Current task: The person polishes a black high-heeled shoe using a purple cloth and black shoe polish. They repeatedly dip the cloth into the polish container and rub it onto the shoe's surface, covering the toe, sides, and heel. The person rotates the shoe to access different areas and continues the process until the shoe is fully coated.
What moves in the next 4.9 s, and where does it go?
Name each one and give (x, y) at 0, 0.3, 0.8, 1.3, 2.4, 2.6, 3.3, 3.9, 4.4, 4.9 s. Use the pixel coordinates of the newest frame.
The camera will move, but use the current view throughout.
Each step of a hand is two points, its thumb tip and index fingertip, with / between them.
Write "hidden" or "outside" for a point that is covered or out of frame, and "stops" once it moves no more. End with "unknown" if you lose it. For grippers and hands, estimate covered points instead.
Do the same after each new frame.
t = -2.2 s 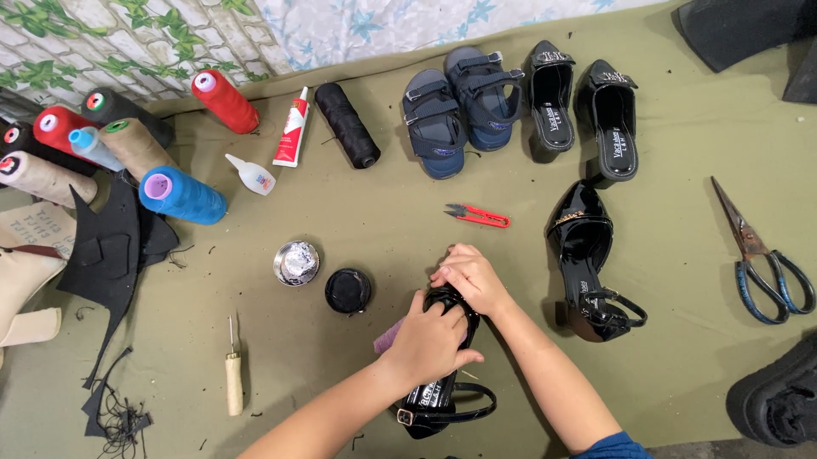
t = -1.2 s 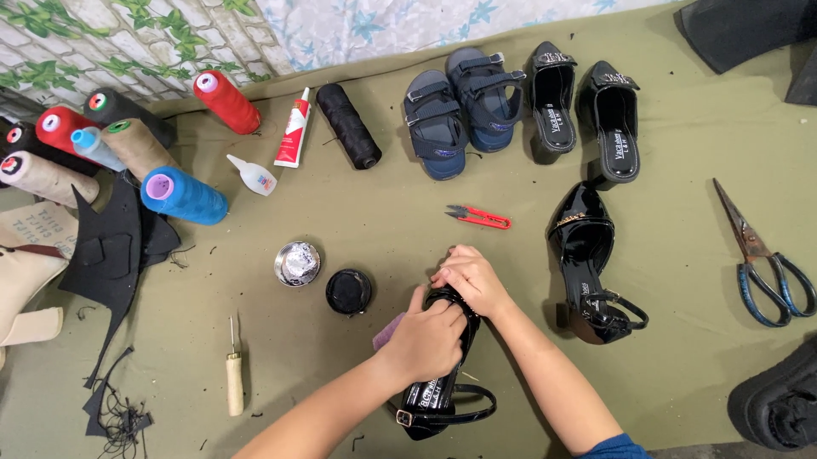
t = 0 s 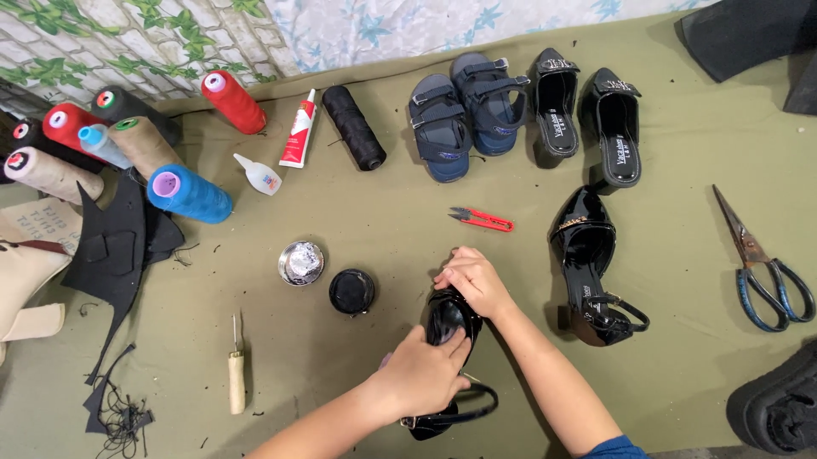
purple polishing cloth: (391, 360) (388, 359) (406, 348) (401, 359) (400, 341) (435, 376) (411, 331) (409, 341) (405, 350) (395, 371)
left hand: (467, 376)/(461, 334) (468, 365)/(460, 321) (495, 384)/(459, 321) (489, 394)/(462, 317) (479, 372)/(463, 320) (475, 359)/(459, 321) (498, 349)/(450, 328) (497, 361)/(453, 314) (497, 380)/(464, 321) (491, 400)/(452, 325)

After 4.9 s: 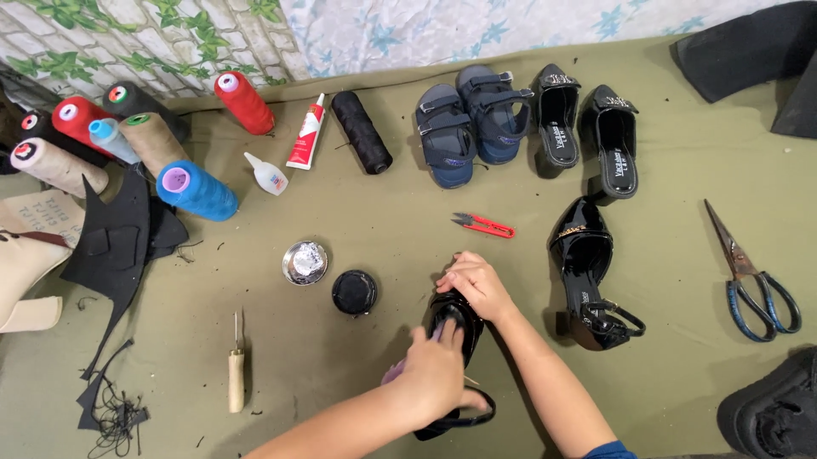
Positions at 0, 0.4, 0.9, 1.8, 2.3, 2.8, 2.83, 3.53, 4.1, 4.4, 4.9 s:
purple polishing cloth: (397, 371) (409, 408) (433, 388) (395, 363) (386, 376) (394, 360) (398, 359) (413, 336) stops
left hand: (491, 402)/(454, 327) (470, 388)/(469, 359) (488, 371)/(462, 318) (487, 391)/(454, 317) (493, 399)/(462, 322) (494, 397)/(465, 323) (495, 395)/(463, 318) (494, 358)/(452, 324) (495, 345)/(452, 326) (486, 355)/(457, 331) (489, 345)/(457, 328)

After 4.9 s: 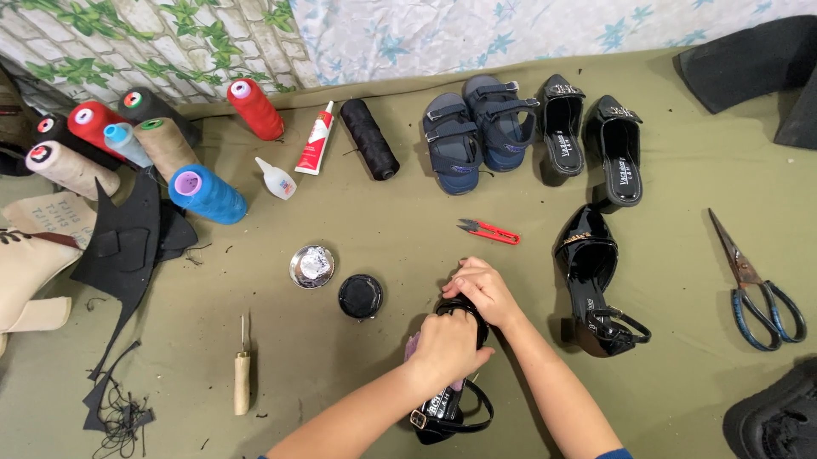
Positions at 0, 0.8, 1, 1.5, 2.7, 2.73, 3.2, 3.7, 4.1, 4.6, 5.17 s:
purple polishing cloth: (415, 346) (418, 342) (419, 345) (416, 345) (456, 376) (455, 381) (401, 408) (395, 402) (449, 400) (472, 386) (403, 382)
left hand: (493, 351)/(461, 333) (494, 350)/(460, 336) (494, 347)/(460, 330) (499, 360)/(458, 338) (449, 393)/(463, 392) (445, 397)/(460, 399) (436, 408)/(435, 410) (452, 387)/(465, 385) (448, 409)/(454, 432) (468, 387)/(465, 386) outside/(402, 443)

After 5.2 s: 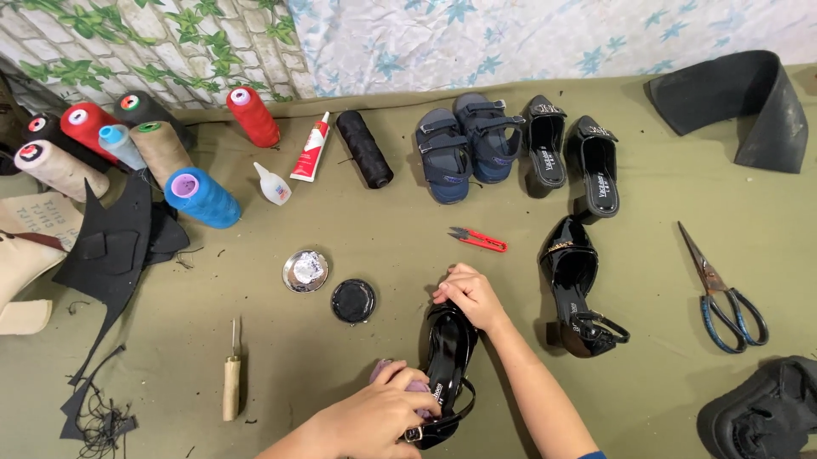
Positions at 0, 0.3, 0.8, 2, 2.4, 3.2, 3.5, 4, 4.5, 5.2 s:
black patent ankle-strap high-heeled shoe: (447, 361) (451, 361) (450, 360) (464, 332) (497, 275) (486, 269) (476, 279) (488, 257) (490, 247) (481, 247)
purple polishing cloth: (398, 380) (405, 377) (385, 378) (448, 360) (444, 322) (428, 316) (431, 311) (453, 326) (429, 297) (440, 284)
left hand: (420, 457)/(398, 440) (436, 450)/(432, 434) outside/(413, 437) (496, 430)/(474, 417) (478, 362)/(499, 330) (466, 346)/(478, 315) (466, 352)/(473, 345) (459, 329)/(464, 312) (477, 312)/(490, 312) (467, 292)/(475, 291)
right hand: (441, 283)/(435, 303) (444, 282)/(438, 303) (444, 282)/(437, 302) (513, 359)/(478, 355) (534, 308)/(502, 304) (530, 286)/(493, 273) (523, 292)/(489, 283) (529, 290)/(484, 270) (506, 287)/(504, 275) (493, 287)/(496, 272)

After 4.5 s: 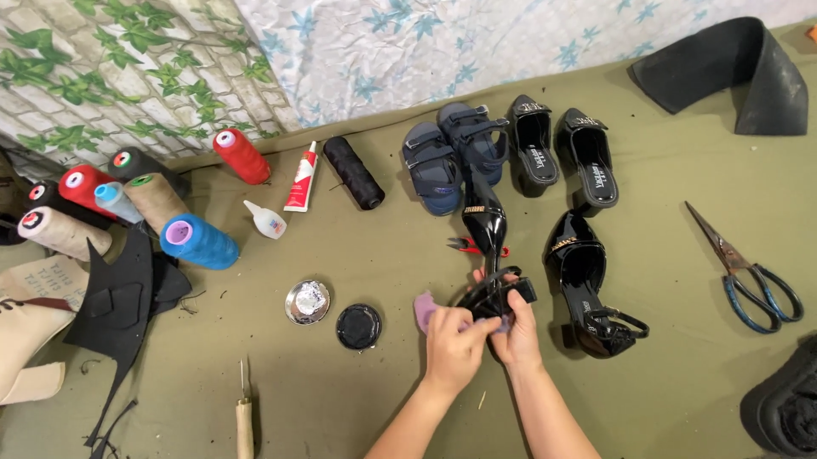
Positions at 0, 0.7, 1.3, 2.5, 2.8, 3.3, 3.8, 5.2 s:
black patent ankle-strap high-heeled shoe: (489, 252) (480, 254) (480, 272) (535, 297) (534, 292) (504, 357) (516, 351) (523, 343)
purple polishing cloth: (431, 312) (440, 297) (451, 283) (435, 420) (426, 418) (493, 339) (458, 315) (394, 269)
left hand: (482, 321)/(496, 320) (470, 302)/(477, 300) (451, 284)/(433, 301) (439, 383)/(445, 371) (420, 370)/(426, 361) (492, 313)/(492, 285) (453, 248)/(460, 252) (386, 257)/(408, 254)
right hand: (510, 292)/(507, 280) (498, 294)/(499, 277) (509, 310)/(513, 280) (588, 346)/(571, 308) (579, 356)/(581, 296) (537, 397)/(511, 363) (557, 409)/(546, 377) (568, 395)/(575, 346)

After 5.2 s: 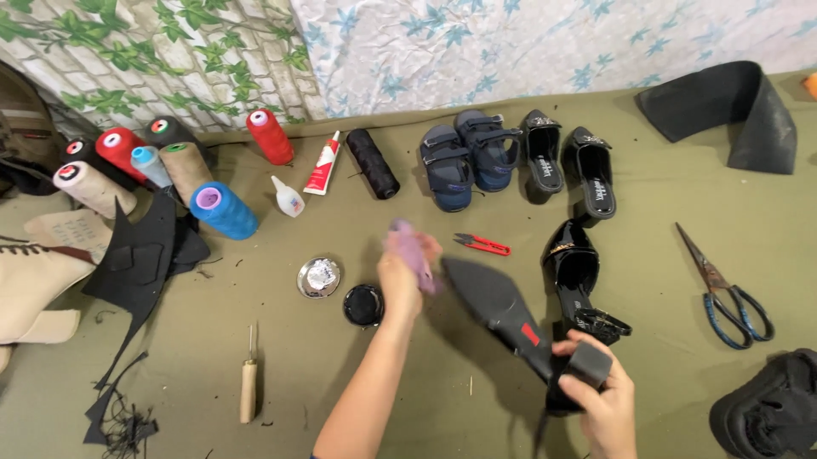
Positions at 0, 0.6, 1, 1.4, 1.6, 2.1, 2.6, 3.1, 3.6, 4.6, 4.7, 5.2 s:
black patent ankle-strap high-heeled shoe: (523, 331) (500, 338) (499, 325) (505, 329) (508, 336) (504, 335) (503, 335) (498, 332) (494, 345) (512, 354) stops
purple polishing cloth: (411, 254) (454, 247) (437, 254) (455, 267) (476, 267) (458, 254) (439, 253) (431, 265) (422, 285) (445, 287) (447, 289) (455, 297)
left hand: (405, 241)/(425, 242) (451, 238)/(458, 245) (435, 238)/(450, 225) (444, 258)/(447, 250) (480, 276)/(476, 243) (463, 258)/(463, 257) (451, 255)/(450, 249) (443, 265)/(440, 264) (436, 287)/(431, 282) (455, 293)/(449, 297) (457, 294)/(450, 299) (463, 300)/(458, 298)
right hand: (561, 381)/(571, 338) (546, 383)/(534, 344) (540, 369)/(517, 353) (544, 365)/(505, 353) (546, 365)/(506, 355) (544, 369)/(500, 361) (544, 364)/(504, 361) (504, 373)/(492, 340) (466, 319)/(465, 337) (460, 324)/(461, 316) stops

